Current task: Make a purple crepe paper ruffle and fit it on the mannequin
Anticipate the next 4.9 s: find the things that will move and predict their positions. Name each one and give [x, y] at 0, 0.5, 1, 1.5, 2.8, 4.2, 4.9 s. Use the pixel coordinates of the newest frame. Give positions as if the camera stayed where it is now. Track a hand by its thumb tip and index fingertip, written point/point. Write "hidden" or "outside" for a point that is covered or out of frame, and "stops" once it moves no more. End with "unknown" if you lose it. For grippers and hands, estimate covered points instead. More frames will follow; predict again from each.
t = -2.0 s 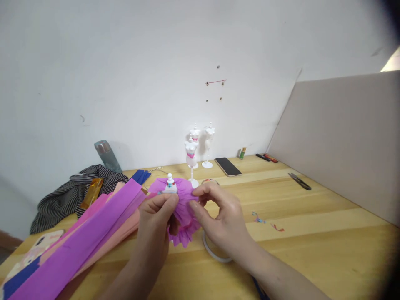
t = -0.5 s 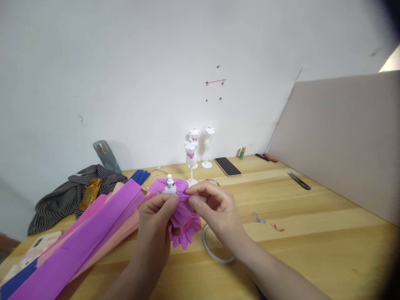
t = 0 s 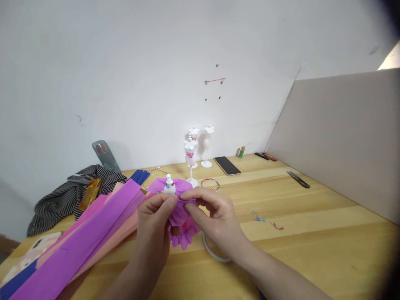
purple crepe paper ruffle: [181, 200] [182, 199] [184, 198] [180, 202] [163, 209] [158, 212] [158, 214]
small mannequin in pink paper dress with blue bow: [177, 217] [178, 217] [178, 218] [175, 222] [165, 243] stops
left hand: [180, 195]/[176, 214] [180, 194]/[175, 215] [179, 194]/[174, 216] [175, 195]/[172, 220] [149, 209]/[143, 215] [152, 205]/[151, 202] [147, 195]/[153, 181]
right hand: [189, 204]/[181, 202] [190, 193]/[191, 191] [195, 192]/[197, 191] [168, 175]/[163, 178] [154, 189]/[163, 191] [150, 190]/[159, 192] [159, 193]/[156, 193]

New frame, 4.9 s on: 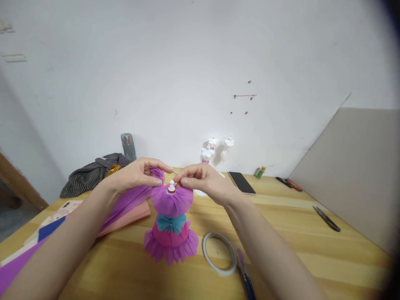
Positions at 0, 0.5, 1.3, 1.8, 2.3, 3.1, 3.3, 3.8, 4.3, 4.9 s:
purple crepe paper ruffle: [172, 202] [173, 203] [172, 205] [172, 202] [172, 204] [172, 208] [175, 211] [169, 217] [171, 230] [206, 239]
small mannequin in pink paper dress with blue bow: [171, 227] [170, 229] [167, 229] [168, 228] [168, 229] [168, 235] [168, 237] [164, 242] [158, 247] [164, 238]
left hand: [165, 184]/[171, 174] [166, 183]/[174, 173] [175, 189]/[179, 188] [175, 188]/[176, 188] [174, 186]/[175, 188] [177, 187]/[176, 189] [178, 188]/[177, 190] [175, 192]/[174, 191] [173, 194]/[171, 196] [179, 190]/[177, 193]
right hand: [177, 184]/[173, 184] [174, 193]/[171, 188] [173, 192]/[175, 190] [182, 182]/[177, 182] [178, 186]/[183, 194] [184, 197]/[188, 207] [185, 199]/[191, 209] [168, 206]/[185, 206] [176, 212]/[188, 211] [229, 223]/[234, 216]

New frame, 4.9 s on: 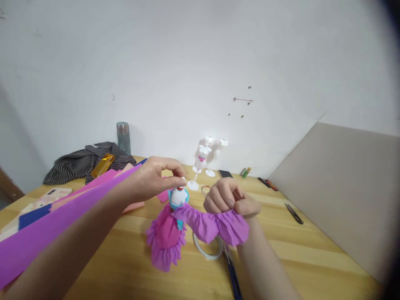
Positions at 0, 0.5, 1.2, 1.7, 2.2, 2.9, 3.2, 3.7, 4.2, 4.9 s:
purple crepe paper ruffle: [212, 226] [212, 220] [203, 202] [198, 193] [194, 195] [189, 196] [187, 195] stops
left hand: [185, 182]/[183, 184] [192, 181]/[196, 173] [179, 195]/[173, 197] [179, 191]/[169, 195] [180, 190]/[166, 188] [175, 186]/[168, 187] [177, 185]/[169, 185] [177, 186]/[172, 181] [180, 187]/[180, 182] [171, 178]/[175, 177]
right hand: [239, 211]/[237, 206] [235, 206]/[234, 203] [219, 185]/[220, 185] [210, 179]/[213, 177] [209, 184]/[212, 182] [196, 188]/[206, 185] [193, 183]/[205, 184] [195, 180]/[202, 173] [190, 181]/[197, 173] [190, 178]/[196, 174]

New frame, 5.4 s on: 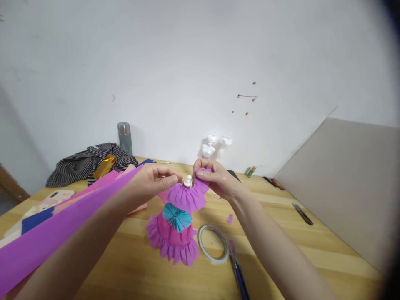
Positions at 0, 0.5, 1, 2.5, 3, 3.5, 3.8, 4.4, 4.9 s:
purple crepe paper ruffle: [189, 197] [190, 196] [188, 199] [182, 197] [186, 196] [182, 195] [185, 194] [184, 197] [184, 189]
small mannequin in pink paper dress with blue bow: [176, 223] [177, 220] [179, 219] [175, 220] [176, 219] [173, 218] [176, 218] [172, 222] [178, 206]
left hand: [182, 180]/[183, 183] [183, 180]/[184, 181] [185, 191]/[185, 184] [180, 176]/[187, 176] [183, 187]/[188, 189] [185, 182]/[188, 190] [185, 180]/[184, 192] [178, 168]/[186, 173] [149, 155]/[157, 161]
right hand: [194, 174]/[197, 174] [194, 169]/[195, 173] [186, 179]/[187, 175] [181, 158]/[177, 176] [176, 165]/[172, 174] unknown

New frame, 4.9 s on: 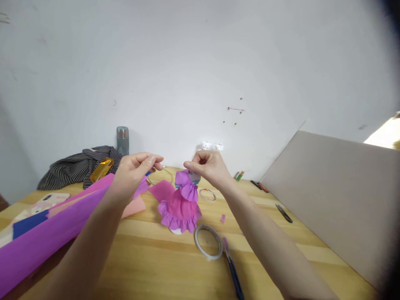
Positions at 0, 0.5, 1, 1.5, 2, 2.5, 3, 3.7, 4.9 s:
purple crepe paper ruffle: [187, 187] [183, 193] [183, 199] [183, 198] [187, 202] [185, 196] [186, 193] [190, 199] [190, 192]
small mannequin in pink paper dress with blue bow: [181, 203] [180, 211] [182, 210] [183, 209] [182, 209] [179, 209] [178, 210] [175, 209] [174, 207]
left hand: [159, 156]/[163, 161] [181, 173]/[184, 174] [185, 176]/[183, 180] [183, 176]/[181, 180] [183, 176]/[181, 179] [185, 178]/[182, 181] stops
right hand: [182, 163]/[194, 169] [178, 165]/[192, 172] [195, 171]/[193, 170] [191, 196]/[192, 194] [195, 200]/[201, 205] [190, 193]/[201, 197] [186, 184]/[198, 191] [191, 196]/[202, 196] [192, 186]/[207, 188]

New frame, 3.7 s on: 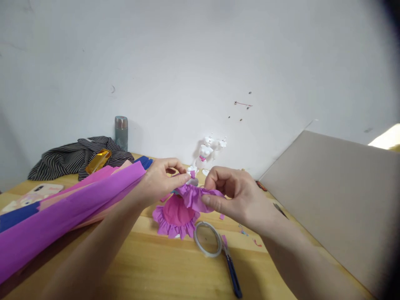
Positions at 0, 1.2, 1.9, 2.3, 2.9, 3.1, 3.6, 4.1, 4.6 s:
purple crepe paper ruffle: [196, 198] [195, 191] [195, 188] [194, 193] [196, 191] [197, 193] [194, 195] [196, 198] [198, 201]
small mannequin in pink paper dress with blue bow: [178, 208] [177, 206] [179, 206] [182, 210] [185, 212] [185, 212] [181, 207] [183, 213] [187, 213]
left hand: [192, 178]/[186, 178] [192, 177]/[187, 178] [192, 176]/[187, 178] [192, 177]/[190, 179] [191, 176]/[191, 180] [191, 177]/[191, 179] [191, 175]/[189, 180] [192, 172]/[188, 179] [193, 172]/[195, 182]
right hand: [198, 197]/[211, 196] [198, 185]/[215, 188] [196, 177]/[207, 180] [199, 184]/[208, 189] [199, 177]/[210, 184] [197, 173]/[207, 183] [208, 196]/[212, 208] [210, 195]/[212, 206] [209, 200]/[212, 210]

